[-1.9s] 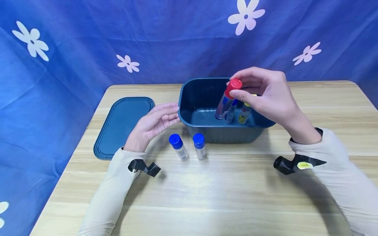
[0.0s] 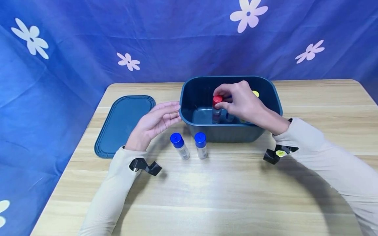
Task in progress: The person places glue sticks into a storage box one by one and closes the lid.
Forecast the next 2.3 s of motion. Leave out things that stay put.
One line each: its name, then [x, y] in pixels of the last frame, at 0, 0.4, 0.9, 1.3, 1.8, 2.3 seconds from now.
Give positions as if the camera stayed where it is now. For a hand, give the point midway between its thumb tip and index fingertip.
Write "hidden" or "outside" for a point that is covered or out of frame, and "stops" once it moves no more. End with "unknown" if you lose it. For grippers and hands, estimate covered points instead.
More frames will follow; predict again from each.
right hand: [205, 101] [205, 101] [205, 102] [204, 101] [207, 97] [228, 87]

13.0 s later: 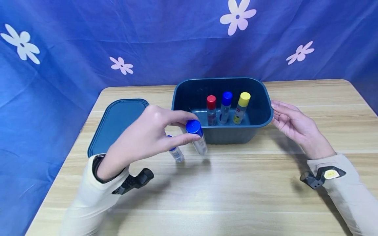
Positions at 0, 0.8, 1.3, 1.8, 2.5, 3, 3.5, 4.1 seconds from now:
clear glue stick with blue cap: [198, 138] [190, 110] [186, 98] [188, 95] [190, 98] [193, 101] [195, 106] [198, 111]
left hand: [189, 131] [179, 99] [177, 88] [179, 83] [179, 86] [184, 91] [186, 97] [189, 104]

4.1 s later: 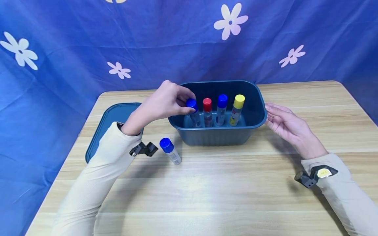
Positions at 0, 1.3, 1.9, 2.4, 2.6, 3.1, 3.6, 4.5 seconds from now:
left hand: [185, 107] [188, 107] [188, 105] [183, 102] [178, 102] [158, 113] [152, 124] [155, 135]

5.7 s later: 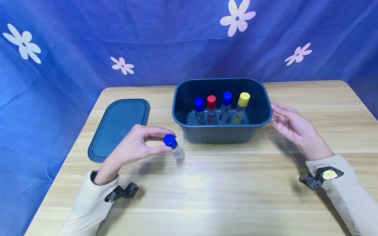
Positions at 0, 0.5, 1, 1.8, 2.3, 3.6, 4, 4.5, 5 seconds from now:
clear glue stick with blue cap: [174, 147] [175, 148] [176, 142] [178, 130] [179, 122] [180, 109] [181, 109] [181, 107] [180, 103]
left hand: [162, 142] [162, 144] [163, 138] [165, 123] [166, 112] [167, 96] [168, 96] [168, 94] [168, 90]

